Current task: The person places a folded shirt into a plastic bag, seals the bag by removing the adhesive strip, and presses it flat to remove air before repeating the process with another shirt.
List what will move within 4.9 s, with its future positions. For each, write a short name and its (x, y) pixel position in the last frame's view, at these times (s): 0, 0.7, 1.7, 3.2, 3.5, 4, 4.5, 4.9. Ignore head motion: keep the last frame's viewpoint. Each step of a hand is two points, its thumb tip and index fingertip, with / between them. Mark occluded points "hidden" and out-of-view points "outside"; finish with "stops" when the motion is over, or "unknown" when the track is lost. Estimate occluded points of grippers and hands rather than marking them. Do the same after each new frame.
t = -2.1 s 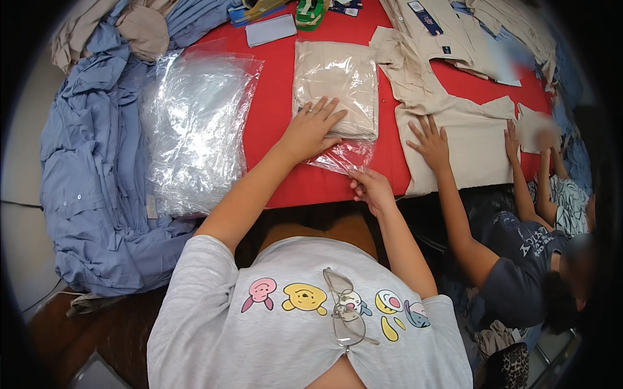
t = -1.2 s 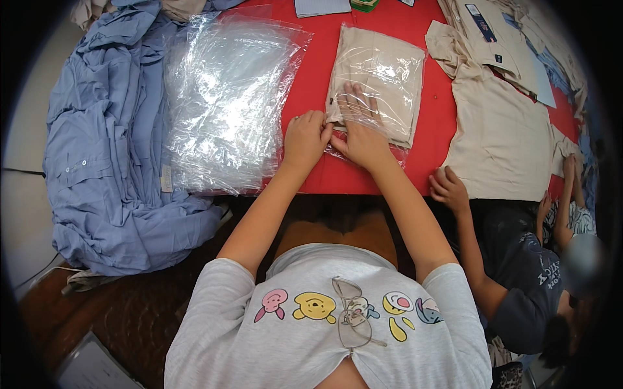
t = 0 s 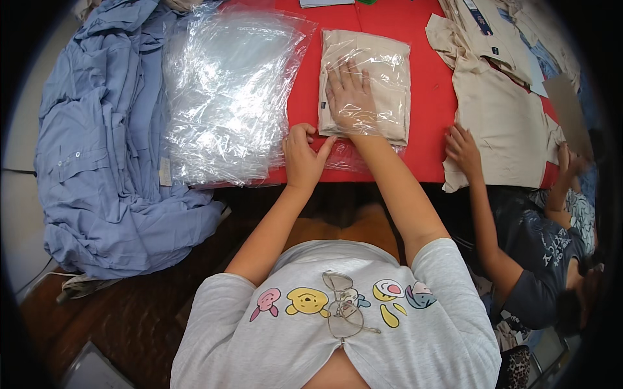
left hand: (331, 140)/(315, 129) (312, 139)/(308, 137) (371, 155)/(391, 134) (377, 158)/(399, 135) (354, 144)/(383, 127) (354, 155)/(383, 133) stops
right hand: (329, 89)/(331, 66) (331, 118)/(326, 92) (364, 176)/(368, 171) (370, 197)/(374, 187) (321, 169)/(326, 154) (321, 187)/(319, 177) (324, 197)/(320, 186) (320, 206)/(309, 193)

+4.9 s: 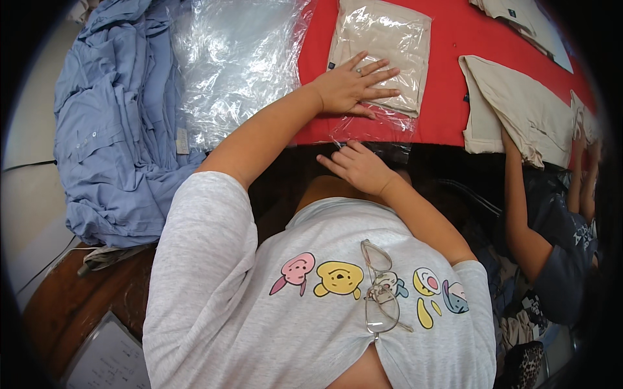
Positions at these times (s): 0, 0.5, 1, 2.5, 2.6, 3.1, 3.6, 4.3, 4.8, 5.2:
thin clear adhesive backing strip: hidden hidden (358, 134) (361, 125) (361, 127) (350, 126) (357, 126) (369, 125) hidden hidden
right hand: (338, 168)/(326, 155) (330, 146)/(317, 130) (402, 161)/(391, 137) (408, 114)/(407, 109) (407, 115)/(406, 110) (411, 119)/(411, 115) (417, 117)/(414, 107) (406, 110)/(401, 98) (381, 80)/(382, 79) (381, 74)/(383, 72)

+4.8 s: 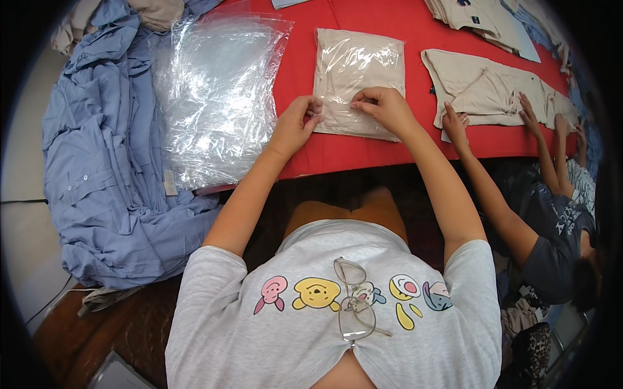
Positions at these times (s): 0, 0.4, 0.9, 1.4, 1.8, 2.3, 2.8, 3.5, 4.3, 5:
folded beige garment in clear plastic bag: (359, 83) (360, 84) (360, 85) (357, 82) (358, 79) (356, 84) (357, 82) (355, 79) (344, 66) (397, 107)
left hand: (320, 118)/(318, 102) (320, 119)/(325, 88) (319, 118)/(329, 105) (318, 119)/(327, 101) (371, 111)/(365, 80) (327, 100)/(303, 78) (355, 80)/(357, 52) (346, 84)/(345, 54) (330, 80)/(331, 69) (324, 108)/(340, 103)
right hand: (355, 107)/(356, 105) (355, 100)/(356, 98) (403, 97)/(411, 77) (361, 119)/(370, 85) (365, 128)/(371, 89) (390, 113)/(388, 85) (360, 75)/(367, 46) (395, 59)/(399, 43) (426, 94)/(430, 77) (439, 124)/(419, 117)

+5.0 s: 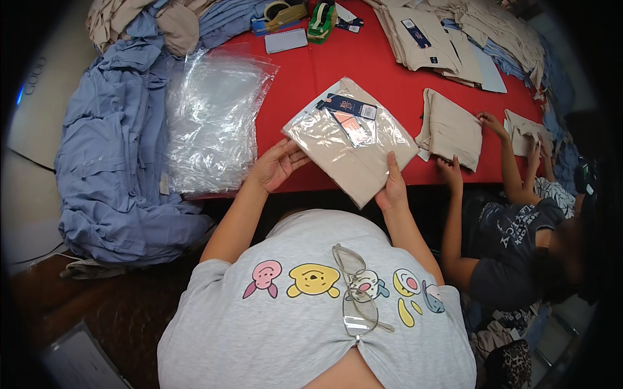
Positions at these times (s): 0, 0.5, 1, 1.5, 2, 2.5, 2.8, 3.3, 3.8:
folded beige garment in clear plastic bag: (350, 140) (331, 142) (330, 147) (327, 149) (322, 153) stops
left hand: (291, 139)/(305, 136) (286, 147)/(290, 145) (298, 155)/(299, 156) (287, 131)/(285, 127) (287, 137)/(287, 135) stops
right hand: (387, 154)/(373, 149) (377, 139)/(373, 140) (357, 138)/(355, 143) (356, 131)/(363, 130) (352, 133)/(354, 136) stops

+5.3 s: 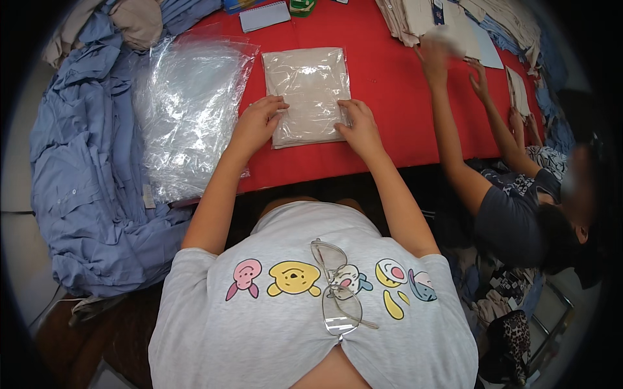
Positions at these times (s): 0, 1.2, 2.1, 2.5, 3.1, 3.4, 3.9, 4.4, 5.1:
folded beige garment in clear plastic bag: (308, 97) (306, 103) (305, 109) (353, 121) (436, 107) (412, 86) (409, 31) (406, 42) (421, 132)
left hand: (276, 114)/(283, 103) (296, 161)/(307, 140) (254, 114)/(279, 102) (307, 68)/(312, 62) (392, 171)/(401, 96) (399, 114)/(399, 98) (391, 50)/(389, 36) (388, 63)/(389, 51) (402, 156)/(423, 124)
right hand: (341, 123)/(343, 102) (323, 128)/(322, 125) (324, 118)/(330, 82) (388, 115)/(381, 111) (426, 128)/(429, 123) (371, 110)/(402, 86) (433, 151)/(459, 143) (415, 148)/(440, 126) (441, 145)/(434, 135)

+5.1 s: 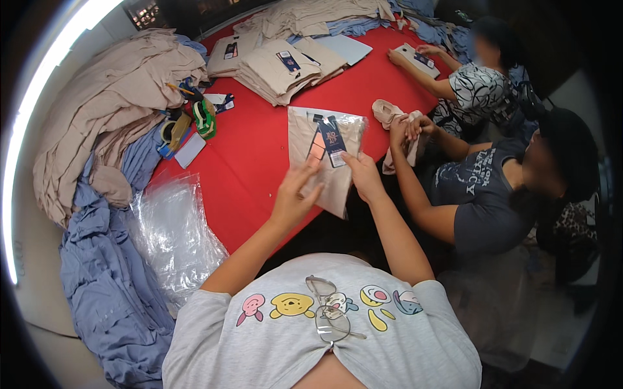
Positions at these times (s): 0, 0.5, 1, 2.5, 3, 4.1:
folded beige garment in clear plastic bag: (324, 158) (373, 246) (455, 351) hidden hidden hidden
empty clear plastic bag: hidden hidden hidden (177, 233) (182, 228) (272, 188)
left hand: (320, 185)/(312, 152) (351, 242)/(356, 233) (449, 300)/(455, 299) (188, 251)/(181, 243) (201, 224)/(198, 212) (249, 184)/(247, 178)
right hand: (344, 153)/(336, 150) (388, 272)/(382, 260) (450, 371)/(451, 364) (370, 184)/(364, 164) (225, 202)/(227, 189) (306, 162)/(298, 157)

